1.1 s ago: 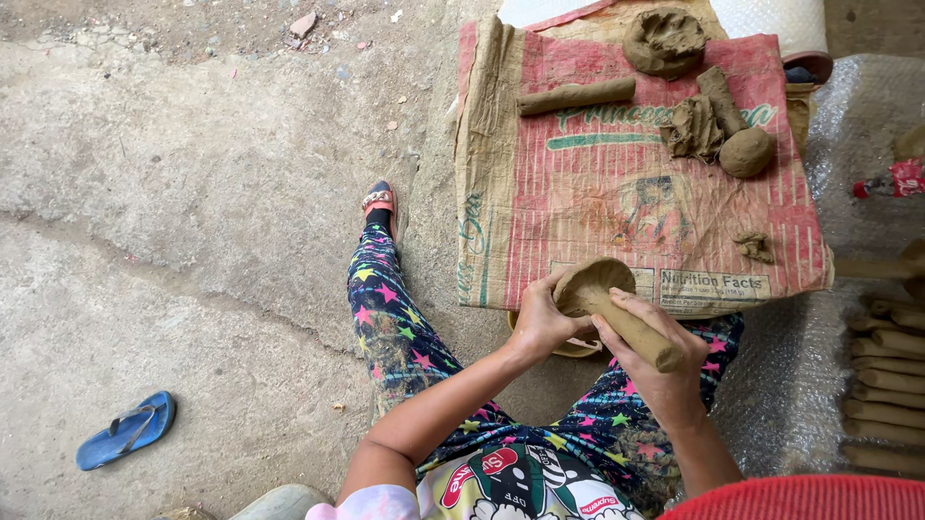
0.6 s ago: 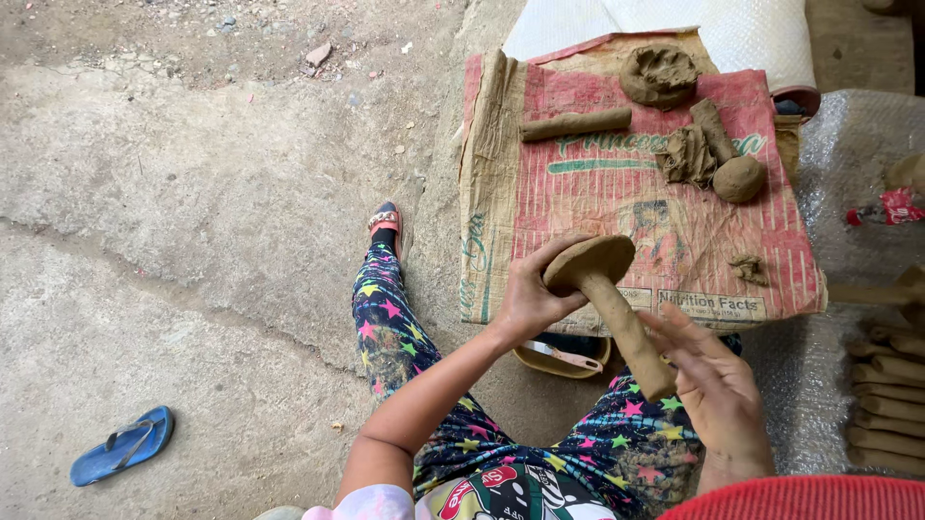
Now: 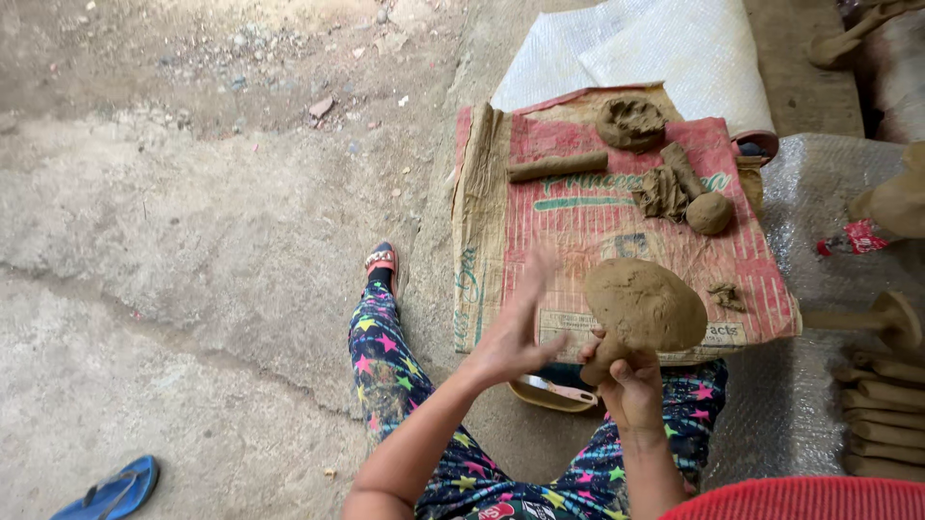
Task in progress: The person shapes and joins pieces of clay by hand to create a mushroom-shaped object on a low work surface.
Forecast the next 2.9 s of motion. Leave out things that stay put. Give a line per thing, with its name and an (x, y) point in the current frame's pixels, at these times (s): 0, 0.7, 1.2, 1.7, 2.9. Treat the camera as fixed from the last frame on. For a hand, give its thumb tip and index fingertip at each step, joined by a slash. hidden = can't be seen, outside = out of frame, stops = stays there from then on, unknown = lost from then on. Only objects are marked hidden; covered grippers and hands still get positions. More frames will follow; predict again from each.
mushroom-shaped clay piece: (640, 311) (540, 335) (552, 357) stops
left hand: (570, 326)/(560, 246) (536, 331)/(541, 314) (556, 374)/(554, 348) (577, 373)/(567, 327) (581, 389)/(579, 339)
right hand: (619, 364)/(615, 326) (544, 399)/(541, 395) (526, 381)/(534, 375) (569, 389)/(598, 346) (569, 360)/(570, 341)

